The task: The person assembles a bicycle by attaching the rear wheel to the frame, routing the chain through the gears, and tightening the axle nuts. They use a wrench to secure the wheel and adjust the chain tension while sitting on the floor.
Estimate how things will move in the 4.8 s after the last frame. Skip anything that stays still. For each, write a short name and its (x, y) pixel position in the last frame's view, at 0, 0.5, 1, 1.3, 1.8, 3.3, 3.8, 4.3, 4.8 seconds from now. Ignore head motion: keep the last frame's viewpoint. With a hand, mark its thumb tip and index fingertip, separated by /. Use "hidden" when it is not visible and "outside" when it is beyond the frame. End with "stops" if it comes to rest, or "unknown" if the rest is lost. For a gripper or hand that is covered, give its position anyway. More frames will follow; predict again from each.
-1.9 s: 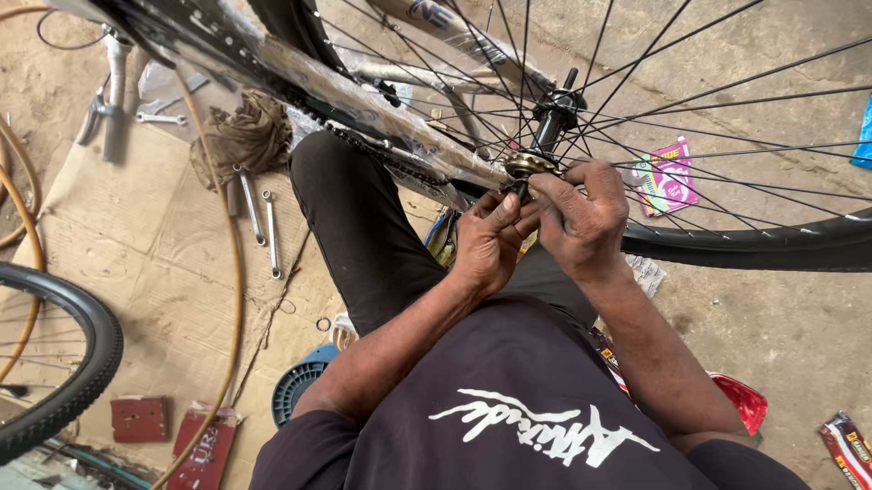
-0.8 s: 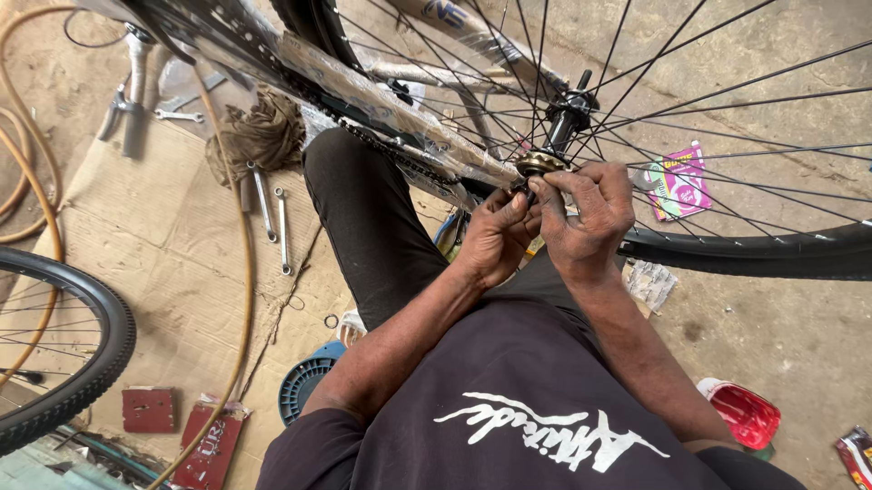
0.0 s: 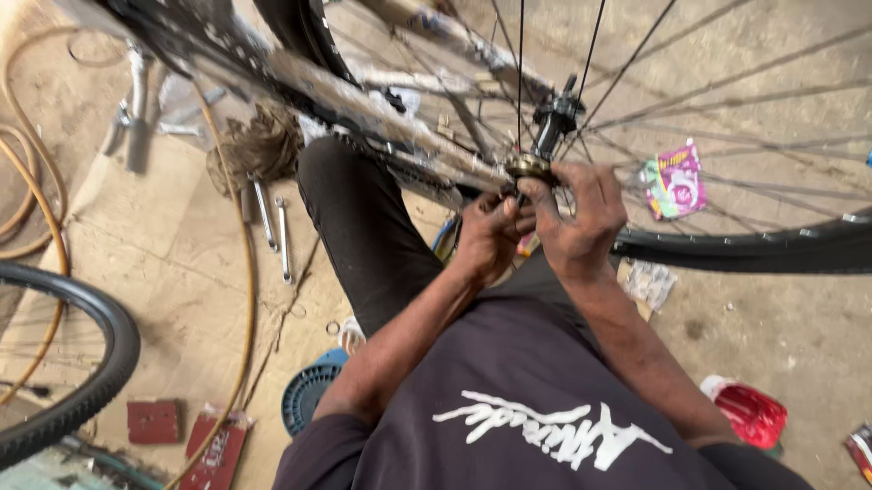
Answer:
bicycle rear wheel with black tyre: (549, 133) (547, 135) (529, 135) (534, 128) (529, 134) (542, 127) (544, 137) (545, 148) (545, 148)
bicycle chain: (352, 139) (352, 139) (352, 139) (352, 139) (352, 139) hidden hidden (438, 177) (299, 99)
left hand: (510, 198)/(523, 186) (507, 200)/(500, 187) (510, 222)/(479, 187) (526, 216)/(484, 164) (518, 220)/(481, 174) (490, 154)/(451, 139) (488, 183)/(453, 155) (423, 189)/(465, 167) (455, 134)/(448, 134)

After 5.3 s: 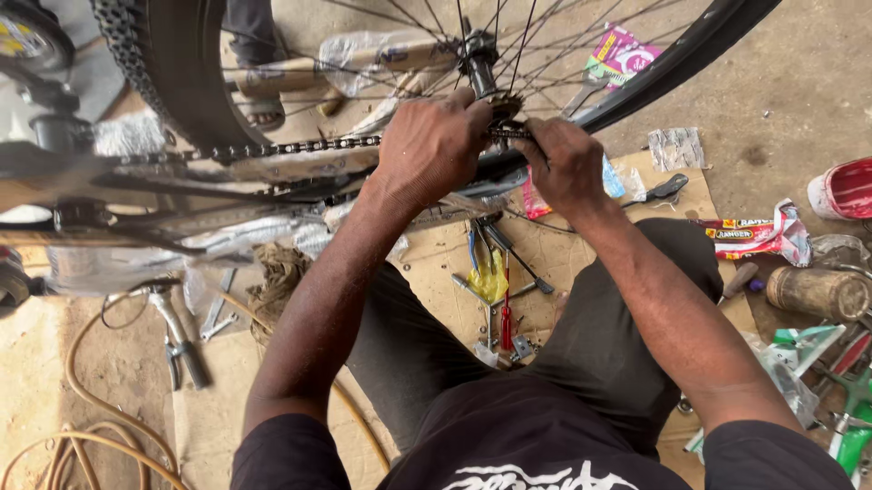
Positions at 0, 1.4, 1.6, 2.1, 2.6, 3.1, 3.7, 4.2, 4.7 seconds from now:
bicycle chain: (320, 144) (321, 141) (322, 141) (327, 147) (324, 144) (326, 143) (318, 139) (391, 125) (318, 126)
left hand: (479, 127)/(471, 123) (475, 106)/(474, 107) (478, 110)/(471, 109) (477, 125)/(467, 118) (476, 125)/(468, 115) (477, 120)/(473, 113) (467, 114)/(458, 116) (374, 114)/(365, 95) (210, 64)/(151, 76)
right hand: (515, 141)/(527, 129) (509, 122)/(500, 122) (487, 138)/(485, 142) (478, 154)/(467, 147) (507, 133)/(501, 127) (511, 132)/(510, 121) (520, 110)/(527, 94) (505, 101)/(514, 89) (557, 73)/(563, 59)

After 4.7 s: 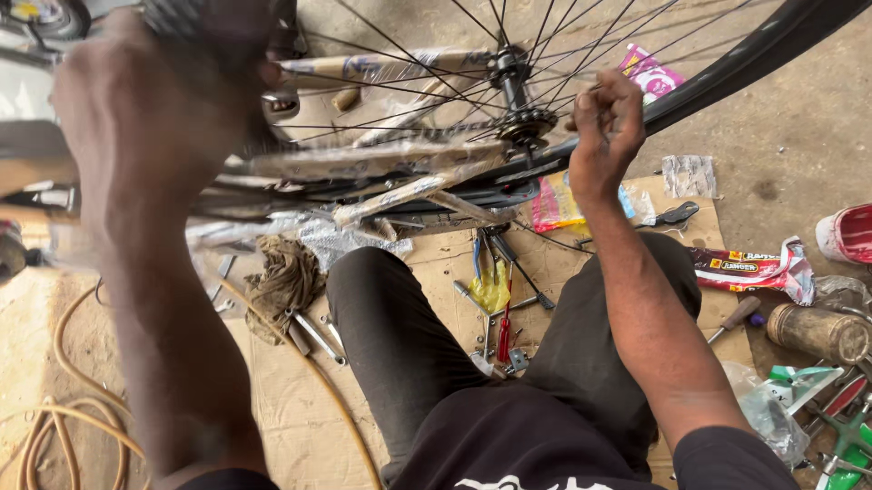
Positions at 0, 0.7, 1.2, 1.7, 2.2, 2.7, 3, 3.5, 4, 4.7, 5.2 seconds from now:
left hand: (242, 58)/(182, 65) (282, 60)/(197, 24) (376, 163)/(361, 147) (405, 166)/(345, 93) (406, 161)/(345, 138) (364, 152)/(331, 95) (359, 174)/(325, 121) (451, 188)/(430, 171) (452, 236)/(440, 205) (434, 244)/(423, 215) (503, 260)/(497, 224)

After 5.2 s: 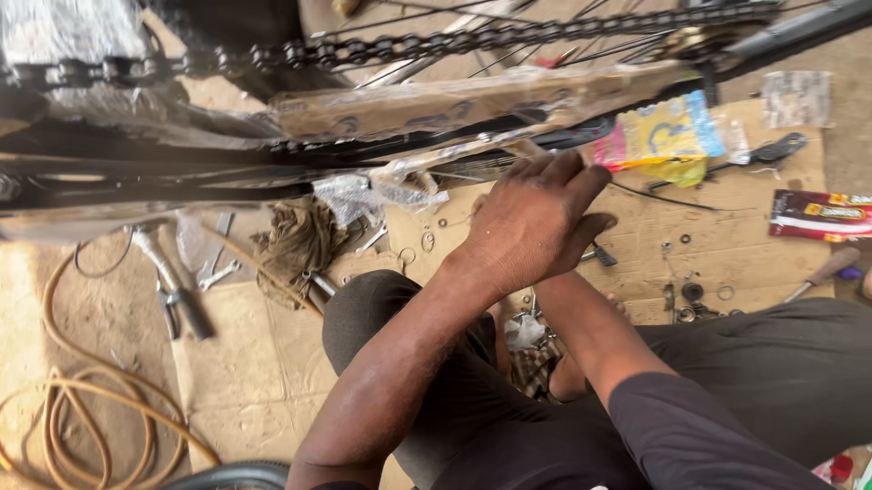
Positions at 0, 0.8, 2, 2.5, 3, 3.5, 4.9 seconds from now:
small silver axle nut: hidden hidden hidden (645, 158) hidden hidden (715, 80)
left hand: (604, 223)/(597, 175) (632, 136)/(630, 120) (626, 149)/(615, 132) (571, 101)/(572, 75) (477, 97)/(372, 83) (486, 92)/(371, 101) (572, 112)/(547, 94)
right hand: (474, 186)/(481, 185) (691, 84)/(701, 82) (632, 123)/(615, 145) (630, 161)/(638, 141) (646, 155)/(644, 141) (655, 138)/(662, 120) (681, 82)/(699, 75)

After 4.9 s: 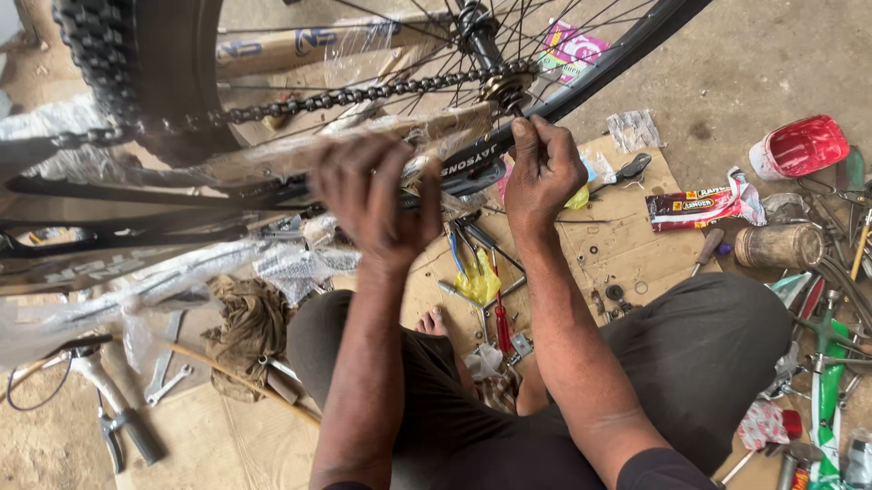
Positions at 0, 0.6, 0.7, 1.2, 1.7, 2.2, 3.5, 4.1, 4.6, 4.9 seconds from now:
left hand: (433, 153)/(411, 144) (489, 170)/(484, 161) (486, 166)/(483, 157) (492, 165)/(490, 159) (496, 166)/(492, 162) (496, 162)/(495, 153) (494, 156)/(496, 149) (501, 146)/(500, 136) (504, 149)/(495, 140) (504, 146)/(490, 142)
right hand: (517, 128)/(527, 121) (509, 134)/(519, 120) (515, 135)/(521, 122) (526, 135)/(533, 141) (525, 127)/(535, 119) (536, 169)/(537, 163) (545, 143)/(541, 135) (531, 112)/(551, 108) (567, 73)/(562, 95) (552, 76)/(551, 91)

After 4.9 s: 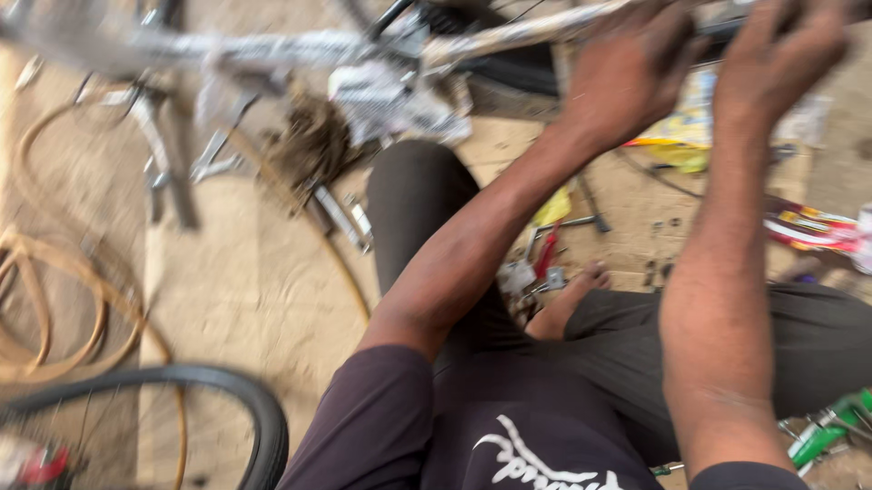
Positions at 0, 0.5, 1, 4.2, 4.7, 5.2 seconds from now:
small silver axle nut: hidden hidden (735, 10) outside outside outside
left hand: (700, 46)/(684, 35) (685, 51)/(679, 42) (682, 48)/(678, 42) unknown
right hand: outside/(778, 8) (733, 55)/(735, 42) (729, 72)/(725, 52) (743, 3)/(718, 30) (611, 105)/(602, 110) (449, 157)/(436, 140)

